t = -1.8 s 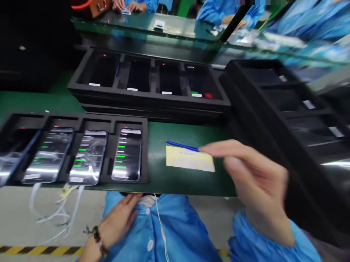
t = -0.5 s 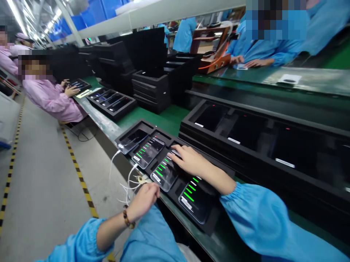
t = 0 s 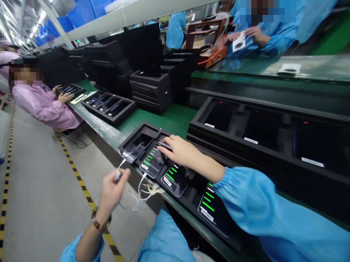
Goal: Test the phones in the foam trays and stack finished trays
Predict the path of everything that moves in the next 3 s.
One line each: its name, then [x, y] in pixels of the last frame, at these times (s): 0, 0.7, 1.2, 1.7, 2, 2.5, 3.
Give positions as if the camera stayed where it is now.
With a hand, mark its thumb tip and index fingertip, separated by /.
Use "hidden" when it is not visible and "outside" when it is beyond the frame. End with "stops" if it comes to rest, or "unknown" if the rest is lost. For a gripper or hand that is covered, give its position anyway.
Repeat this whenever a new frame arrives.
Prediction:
left hand: [135, 168]/[129, 179] [129, 155]/[127, 164] [129, 156]/[128, 166] [129, 155]/[130, 166] [127, 155]/[130, 165] stops
right hand: [159, 147]/[162, 142] [148, 150]/[137, 137] [143, 148]/[138, 131] [143, 137]/[142, 131] [138, 139]/[142, 132] [139, 143]/[142, 132] [139, 140]/[142, 132]

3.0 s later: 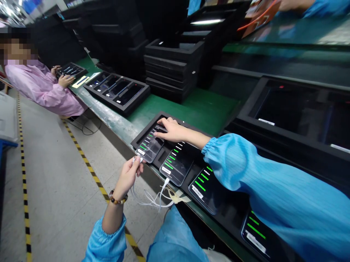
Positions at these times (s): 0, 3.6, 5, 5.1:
white charging cable: [135, 188] [142, 189] stops
white charging cable: [161, 195] [161, 195] [159, 199] [153, 197]
right hand: [154, 134]/[156, 124] outside outside outside

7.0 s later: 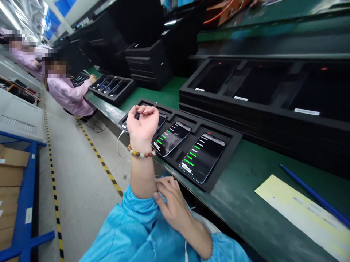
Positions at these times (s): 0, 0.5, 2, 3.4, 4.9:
black foam tray of four phones: [175, 140] [175, 140] [175, 140] [175, 140] [175, 155]
white charging cable: [119, 144] [119, 144] [119, 144] [127, 148] [107, 145]
left hand: [136, 103]/[134, 109] [170, 120]/[168, 126] [117, 122]/[116, 123] [126, 130]/[127, 133] [109, 123]/[100, 130]
right hand: [155, 193]/[154, 197] [123, 215]/[133, 201] [172, 202]/[169, 204] [240, 188]/[230, 192] [275, 188]/[252, 174]

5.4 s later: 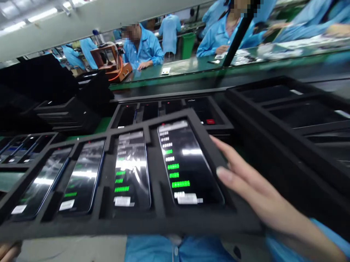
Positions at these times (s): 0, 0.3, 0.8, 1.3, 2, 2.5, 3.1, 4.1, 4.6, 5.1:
black foam tray of four phones: [129, 178] [162, 108] [162, 103] [161, 107] [162, 109] [165, 109] [166, 108] [164, 110] stops
white charging cable: [67, 195] [93, 162] [103, 156] [108, 155] [109, 155] [108, 156] [108, 157] [108, 155] [101, 167] [95, 176]
right hand: [211, 169]/[203, 137] [232, 95]/[231, 90] [232, 83]/[231, 85] unknown

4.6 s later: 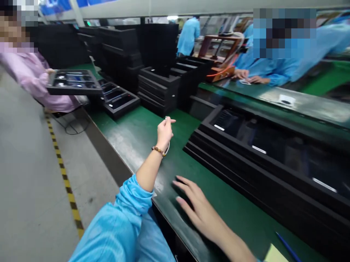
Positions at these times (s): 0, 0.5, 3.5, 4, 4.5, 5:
black foam tray of four phones: [75, 82] [75, 82] [228, 243] [228, 226] stops
white charging cable: [169, 155] [153, 156] [32, 194] outside [173, 239] [165, 238]
right hand: [179, 199]/[176, 183] [160, 179]/[159, 166] outside [281, 251]/[255, 232] [302, 256]/[260, 225] [237, 227]/[224, 218]

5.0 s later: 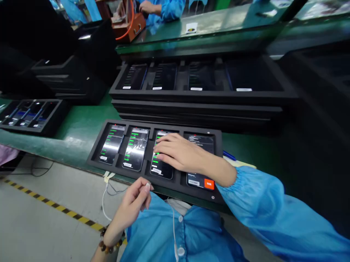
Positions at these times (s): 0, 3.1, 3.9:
white charging cable: [104, 204] [111, 237] [111, 237]
white charging cable: hidden [24, 241] [114, 196]
left hand: [151, 184]/[152, 193] outside/[16, 224] [118, 194]/[130, 200]
right hand: [158, 157]/[157, 157] [117, 167]/[130, 161] [129, 140]/[139, 142]

